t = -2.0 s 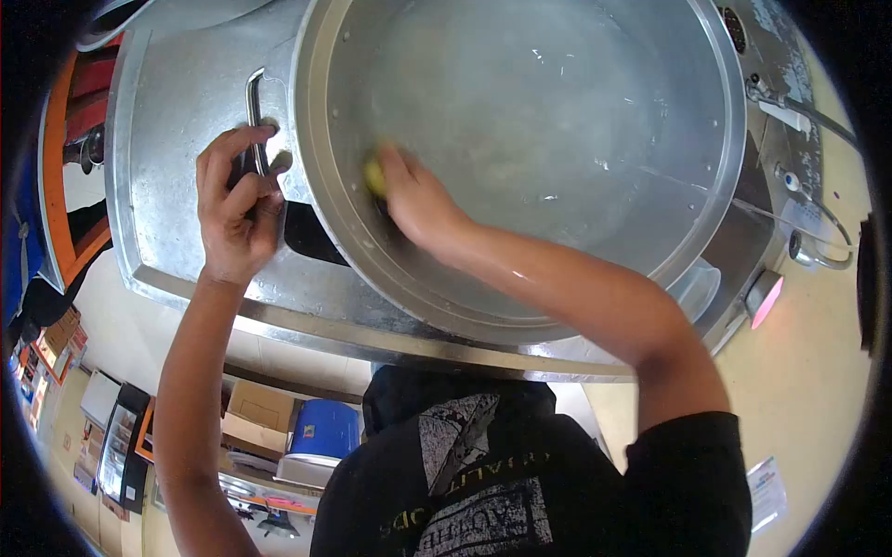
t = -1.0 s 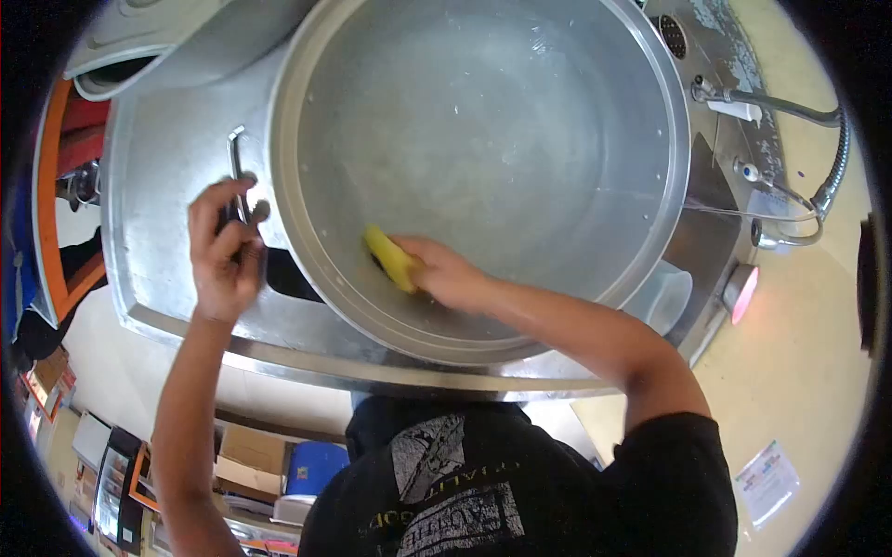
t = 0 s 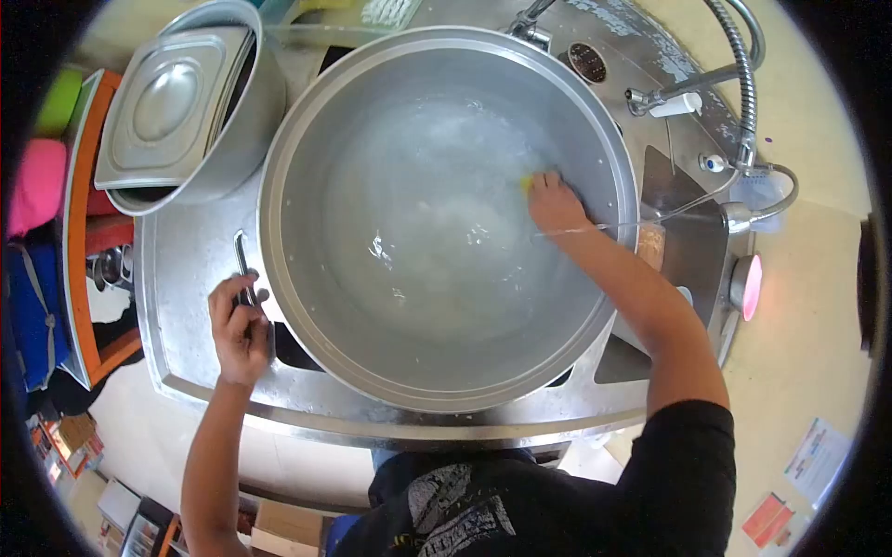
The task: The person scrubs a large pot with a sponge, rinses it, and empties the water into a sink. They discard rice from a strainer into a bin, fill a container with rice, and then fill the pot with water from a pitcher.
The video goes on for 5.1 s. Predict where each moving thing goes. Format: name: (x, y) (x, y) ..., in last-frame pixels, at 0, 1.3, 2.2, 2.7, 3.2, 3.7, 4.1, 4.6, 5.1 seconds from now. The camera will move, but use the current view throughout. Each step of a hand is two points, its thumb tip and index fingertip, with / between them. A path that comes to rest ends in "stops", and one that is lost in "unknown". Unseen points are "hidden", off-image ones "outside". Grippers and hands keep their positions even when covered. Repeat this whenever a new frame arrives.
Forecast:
large aluminium pot: (447, 220) (455, 220) (461, 223) (460, 222) (460, 224) (461, 223) (462, 222) stops
yellow and green sponge: (535, 184) (541, 258) (450, 156) (443, 198) (449, 191) (438, 206) (440, 201) (416, 158) hidden
right hand: (537, 200)/(537, 186) (551, 258)/(549, 244) (446, 181)/(455, 178) (437, 218)/(437, 178) (457, 227)/(444, 201) (438, 207)/(429, 182) (428, 220)/(423, 202) (403, 213)/(404, 190) (367, 198)/(377, 176)

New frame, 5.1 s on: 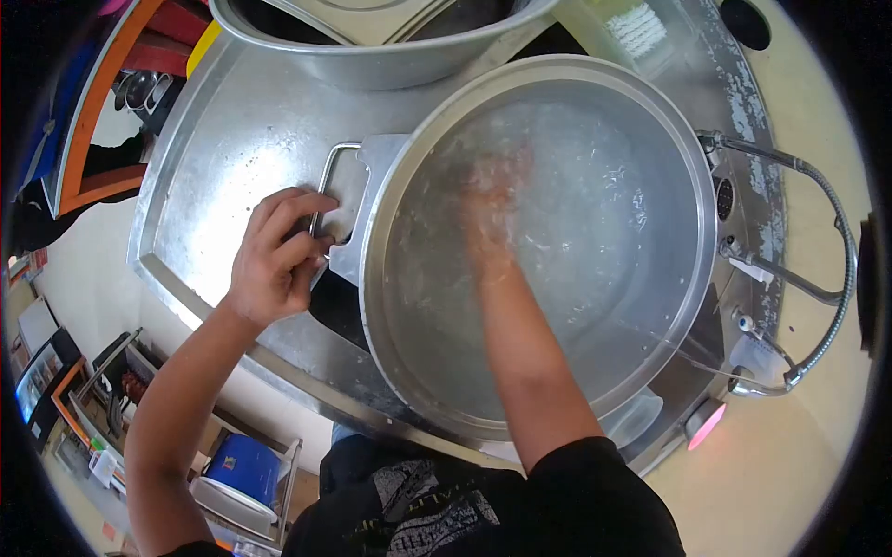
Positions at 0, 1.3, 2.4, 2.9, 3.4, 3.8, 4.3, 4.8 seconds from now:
yellow and green sponge: hidden (501, 256) (494, 226) (523, 232) (550, 249) (562, 252) (566, 194) (466, 160)
left hand: (309, 257)/(316, 250) (767, 380)/(752, 349) (339, 297)/(333, 269) (325, 281)/(334, 247) (332, 285)/(334, 250) stops
right hand: (471, 176)/(490, 160) (505, 264)/(505, 236) (497, 235)/(500, 208) (517, 241)/(541, 208) (541, 270)/(554, 240) (550, 258)/(567, 241) (564, 202)/(580, 187) (461, 180)/(471, 150)

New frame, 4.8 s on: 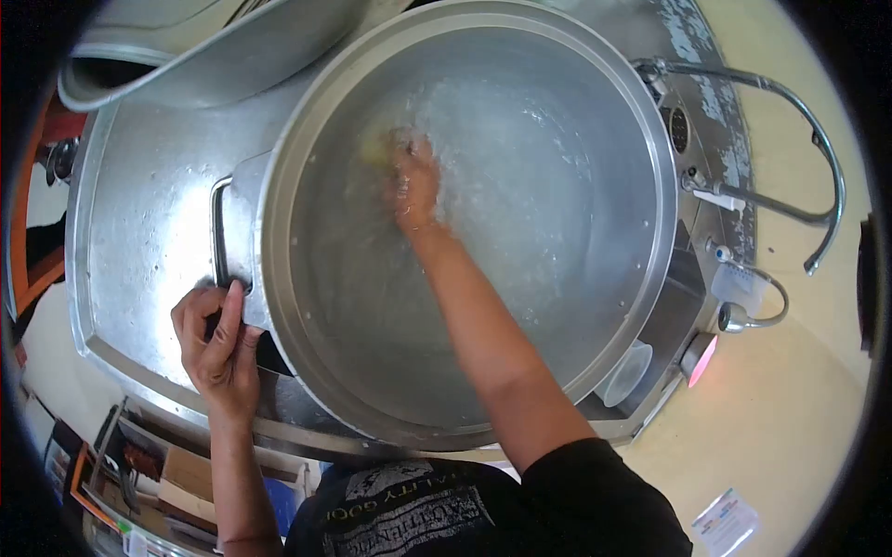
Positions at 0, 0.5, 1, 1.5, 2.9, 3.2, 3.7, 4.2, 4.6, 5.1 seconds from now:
large aluminium pot: (468, 223) (473, 229) (488, 228) (475, 227) (484, 228) (477, 225) (467, 226) (475, 224) (495, 225) (494, 226)
yellow and green sponge: (379, 146) (539, 176) (560, 186) (371, 168) hidden (494, 244) (526, 136) (470, 226) (424, 302) (663, 364)
right hand: (378, 169)/(383, 134) (511, 183)/(521, 179) (540, 195)/(559, 193) (372, 194)/(379, 163) (376, 207)/(390, 189) (481, 264)/(480, 234) (535, 155)/(537, 138) (525, 245)/(521, 242) (436, 315)/(433, 305) (651, 426)/(663, 382)

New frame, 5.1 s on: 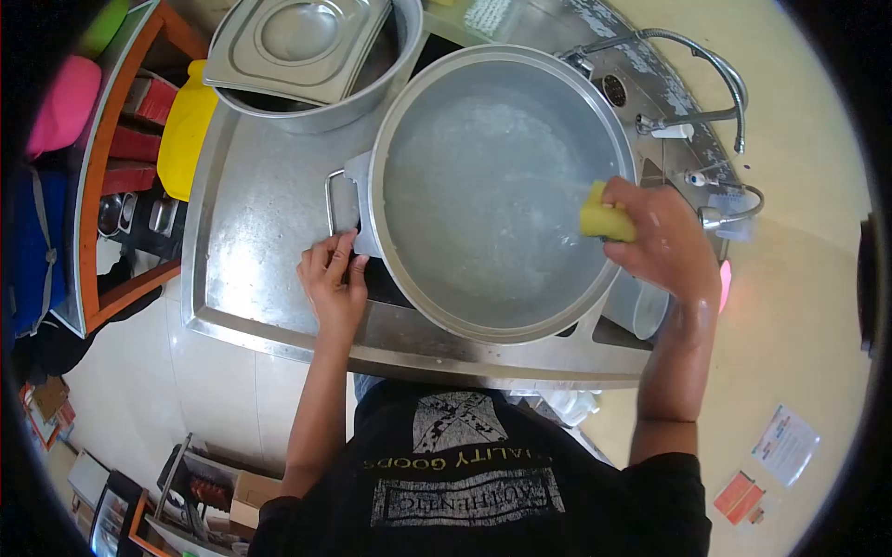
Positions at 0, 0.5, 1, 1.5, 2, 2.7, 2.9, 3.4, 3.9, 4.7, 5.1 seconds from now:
large aluminium pot: (502, 194) (500, 197) (525, 199) (518, 196) (519, 196) (646, 311) (669, 362) (666, 402) (668, 410) (682, 405) (688, 396)
yellow and green sponge: (604, 214) (537, 220) (263, 225) stops
left hand: (362, 258)/(356, 233) (363, 259)/(352, 233) (362, 230)/(326, 212) (379, 160)/(329, 176) (382, 192)/(343, 203) (454, 273)/(428, 261) (501, 314)/(467, 292) (544, 341)/(506, 324) (558, 341)/(510, 325) (553, 331)/(533, 335) (548, 325)/(542, 340)
right hand: (609, 249)/(602, 219) (558, 243)/(547, 206) (339, 246)/(348, 179) (623, 189)/(631, 193) (618, 189)/(620, 189) (790, 272)/(782, 269) (813, 319)/(803, 309) (793, 369)/(786, 366) (792, 383)/(786, 391) (819, 356)/(817, 381) (837, 324)/(836, 349)

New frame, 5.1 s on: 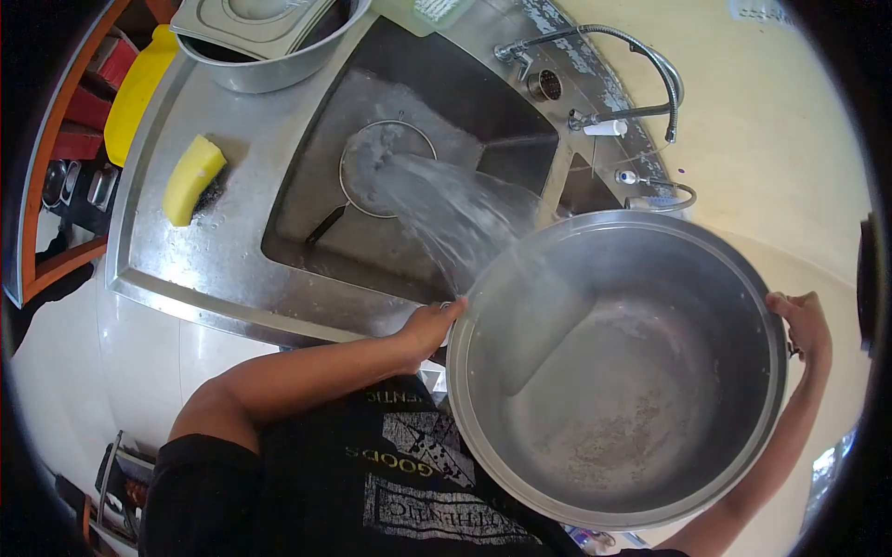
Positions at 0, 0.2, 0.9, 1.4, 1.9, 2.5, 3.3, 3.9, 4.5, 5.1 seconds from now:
large aluminium pot: (617, 369) (625, 362) (657, 301) (643, 303) (546, 248) (468, 200) (433, 178) (421, 172) stops
yellow and green sponge: (192, 178) (192, 178) (192, 178) (192, 178) (192, 178) (192, 178) (192, 178) (192, 178) (196, 175) (173, 183)
left hand: (465, 299)/(460, 318) (465, 297)/(472, 316) (479, 290)/(499, 318) (451, 261)/(465, 289) (320, 204)/(321, 213) (279, 138)/(251, 169) (289, 144)/(264, 171) (298, 124)/(262, 150) (254, 168)/(224, 159) (214, 205)/(192, 177)
right hand: (777, 299)/(778, 323) (791, 274)/(800, 295) (778, 92)/(810, 103) (809, 140)/(835, 144) (746, 202)/(738, 227) (645, 181)/(652, 210) (575, 167)/(581, 181) (554, 182)/(557, 196) (648, 234)/(639, 236) (653, 197)/(651, 182)

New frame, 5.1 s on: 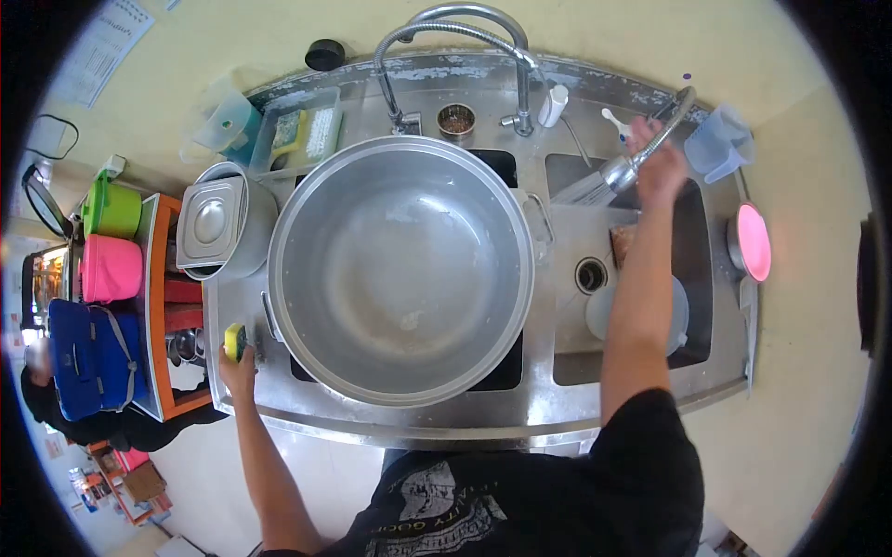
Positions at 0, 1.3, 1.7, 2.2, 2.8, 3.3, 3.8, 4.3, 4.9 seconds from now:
yellow and green sponge: (234, 343) (427, 223) (438, 219) (417, 202) (428, 204) (418, 203) (422, 201) (372, 228) (457, 222)
left hand: (252, 352)/(235, 339) (313, 300)/(302, 289) (276, 342)/(274, 330) (282, 350)/(282, 338) stops
right hand: (651, 136)/(644, 120) (412, 234)/(427, 219) (429, 232)/(443, 216) (410, 210)/(423, 208) (418, 212)/(435, 208) (401, 217)/(418, 207) (408, 206)/(425, 198) (371, 236)/(380, 218) (446, 229)/(463, 219)

